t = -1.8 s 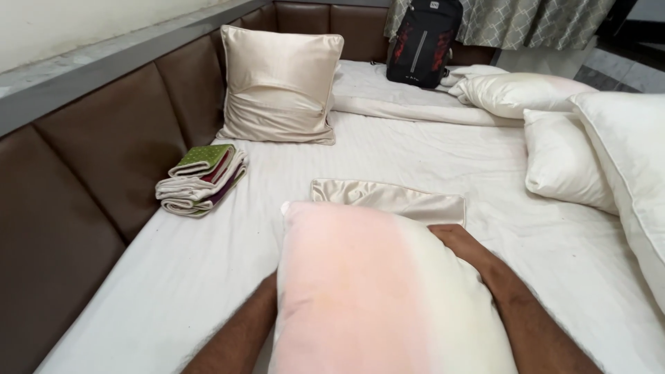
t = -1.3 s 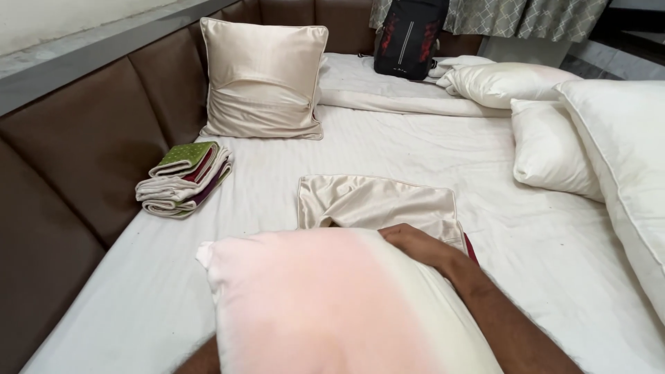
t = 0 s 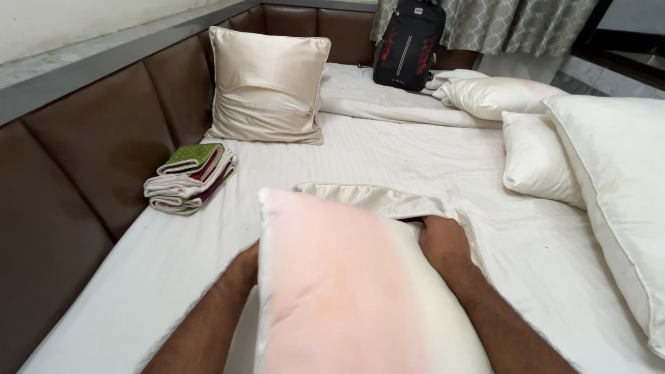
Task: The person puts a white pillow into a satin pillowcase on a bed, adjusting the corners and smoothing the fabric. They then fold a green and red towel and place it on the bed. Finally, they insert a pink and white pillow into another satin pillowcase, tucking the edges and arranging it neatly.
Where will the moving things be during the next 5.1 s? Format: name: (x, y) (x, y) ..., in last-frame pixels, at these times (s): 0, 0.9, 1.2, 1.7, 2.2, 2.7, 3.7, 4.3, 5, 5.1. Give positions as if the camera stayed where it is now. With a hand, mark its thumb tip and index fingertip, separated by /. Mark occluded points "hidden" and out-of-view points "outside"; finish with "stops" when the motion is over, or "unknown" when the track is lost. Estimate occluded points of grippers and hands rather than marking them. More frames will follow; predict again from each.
pink and white pillow: (359, 296) (375, 311) (368, 313) (368, 313) (366, 310) (364, 310) (357, 314) (364, 317) (386, 324) (390, 326)
champagne satin pillowcase: (387, 204) (365, 210) (365, 210) (371, 210) (375, 208) (376, 208) (379, 207) (375, 209) (381, 221) (383, 222)
left hand: (289, 305)/(288, 297) (300, 249)/(298, 248) (302, 265)/(302, 255) (311, 262)/(314, 254) (299, 251)/(299, 256) (290, 252)/(290, 253) (294, 237)/(303, 245) (298, 245)/(298, 250) (316, 259)/(301, 247) (315, 264)/(302, 249)
right hand: (426, 226)/(426, 227) (414, 254)/(413, 245) (418, 239)/(425, 244) (427, 241)/(423, 223) (423, 244)/(420, 234) (427, 246)/(425, 240) (397, 251)/(402, 213) (391, 238)/(420, 235) (437, 275)/(436, 269) (437, 271)/(435, 256)

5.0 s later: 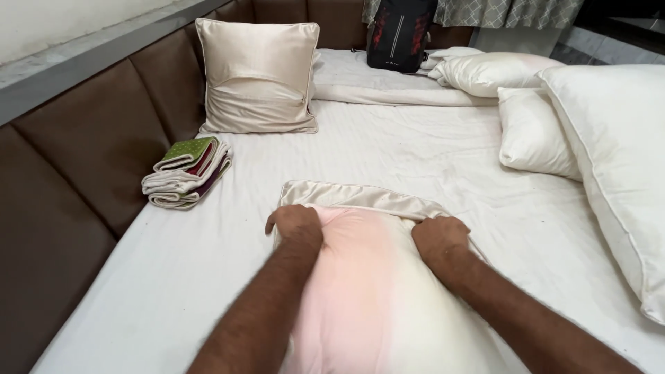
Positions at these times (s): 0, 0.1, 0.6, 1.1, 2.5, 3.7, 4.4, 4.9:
pink and white pillow: (382, 297) (386, 299) (375, 297) (367, 289) (357, 296) (366, 295) (375, 293) (383, 287)
left hand: (312, 239)/(297, 228) (312, 244)/(298, 230) (305, 236)/(305, 238) (299, 236)/(296, 237) (304, 235)/(305, 234) (316, 233)/(316, 235) (310, 234)/(312, 240) (310, 238)/(309, 239)
right hand: (430, 248)/(430, 243) (430, 245)/(428, 230) (429, 244)/(419, 224) (416, 217)/(417, 217) (417, 228)/(418, 233) (411, 232)/(411, 232) (420, 236)/(419, 232) (433, 248)/(418, 224)

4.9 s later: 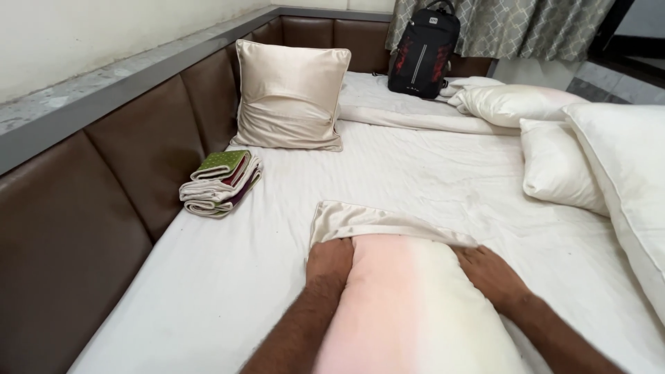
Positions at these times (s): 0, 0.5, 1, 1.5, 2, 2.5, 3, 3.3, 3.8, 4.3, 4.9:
pink and white pillow: (410, 311) (416, 296) (408, 306) (401, 310) (387, 312) (385, 314) (386, 309) (395, 304) (394, 311) (393, 313) (407, 314)
champagne satin pillowcase: (391, 223) (354, 214) (375, 219) (374, 220) (402, 224) (400, 227) (401, 224) (398, 218) (394, 224) (388, 228) (393, 235)
left hand: (338, 256)/(337, 257) (336, 256)/(338, 245) (345, 254)/(344, 259) (340, 254)/(340, 258) (336, 252)/(334, 250) (331, 250)/(326, 254) (332, 248)/(321, 245) (329, 233)/(326, 234) (316, 241)/(309, 239) (328, 250)/(321, 245) (352, 263)/(343, 267)
right hand: (462, 275)/(447, 249) (449, 224)/(451, 217) (452, 258)/(454, 254) (428, 251)/(431, 248) (449, 259)/(448, 246) (446, 260)/(445, 250) (446, 249)/(451, 246) (446, 251)/(469, 231) (437, 248)/(444, 241) (453, 253)/(462, 247) (476, 257)/(480, 253)

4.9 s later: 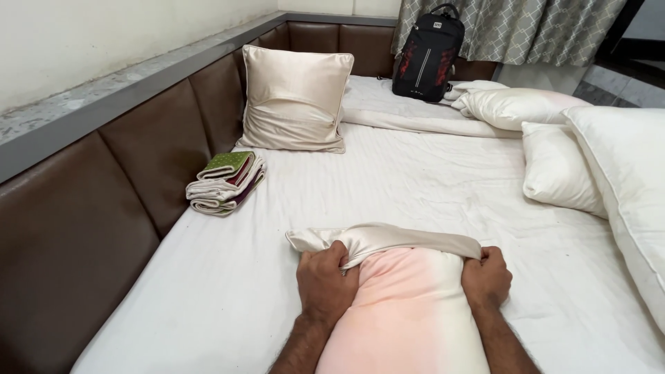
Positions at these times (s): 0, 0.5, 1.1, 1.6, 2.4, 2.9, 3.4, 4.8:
left hand: (352, 263)/(343, 266) (340, 261)/(336, 256) (320, 256)/(308, 261) (325, 260)/(316, 271) (326, 258)/(312, 256) (328, 256)/(315, 257) (329, 258)/(316, 247) (340, 259)/(338, 250)
right hand: (474, 260)/(479, 256) (464, 257)/(475, 256) (464, 262)/(467, 259) (480, 285)/(489, 265) (483, 279)/(494, 291) (478, 276)/(495, 301) (482, 281)/(482, 288) (488, 287)/(477, 279)

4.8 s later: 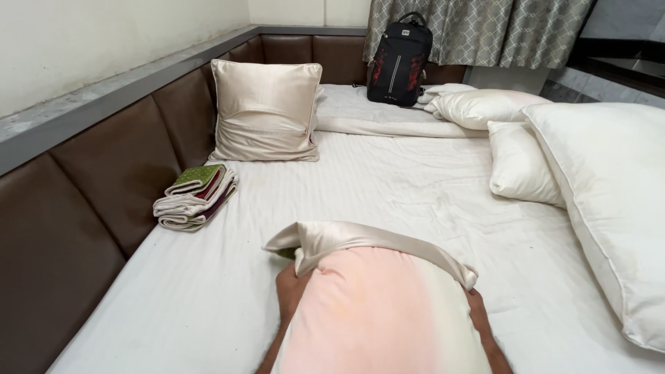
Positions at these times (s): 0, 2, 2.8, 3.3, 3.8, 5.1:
pink and white pillow: (381, 310) (375, 319) (371, 324) (360, 314) (351, 305) (358, 319)
champagne satin pillowcase: (374, 236) (367, 240) (367, 248) (355, 213) (341, 209) (340, 232)
left hand: (315, 269)/(313, 259) (286, 347)/(281, 340) (294, 304)/(287, 300) (285, 251)/(276, 253) (293, 238)/(291, 232) (277, 257)/(281, 236)
right hand: (462, 286)/(452, 278) (424, 93)/(413, 94) (428, 281)/(430, 275) (447, 249)/(452, 239) (419, 253)/(424, 244) (410, 267)/(412, 270)

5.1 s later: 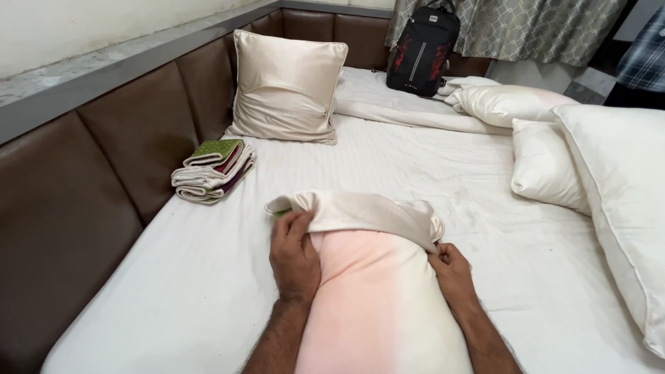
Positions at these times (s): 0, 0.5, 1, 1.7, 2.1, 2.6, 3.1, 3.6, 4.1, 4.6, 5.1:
pink and white pillow: (376, 299) (377, 306) (378, 310) (375, 312) (375, 315) (373, 311) (376, 303) (378, 302) (377, 311) stops
champagne satin pillowcase: (364, 213) (366, 224) (369, 225) (379, 227) (373, 228) (366, 223) (368, 219) (369, 224) stops
left hand: (303, 231)/(309, 211) (320, 240)/(314, 246) (307, 238)/(313, 223) (307, 240)/(313, 221) (312, 246)/(307, 249) (299, 252)/(286, 246) (303, 235)/(299, 229) (298, 241)/(287, 240) (305, 242)/(295, 240) (305, 243)/(303, 242) (305, 247)/(293, 263)
right hand: (428, 255)/(429, 257) (426, 254)/(432, 269) (441, 264)/(439, 241) (440, 266)/(441, 268) (434, 257)/(458, 253) (432, 258)/(438, 258) (438, 261)/(434, 260) (440, 261)/(438, 266) (440, 261)/(442, 262) (437, 268)/(433, 271) (431, 263)/(428, 271)

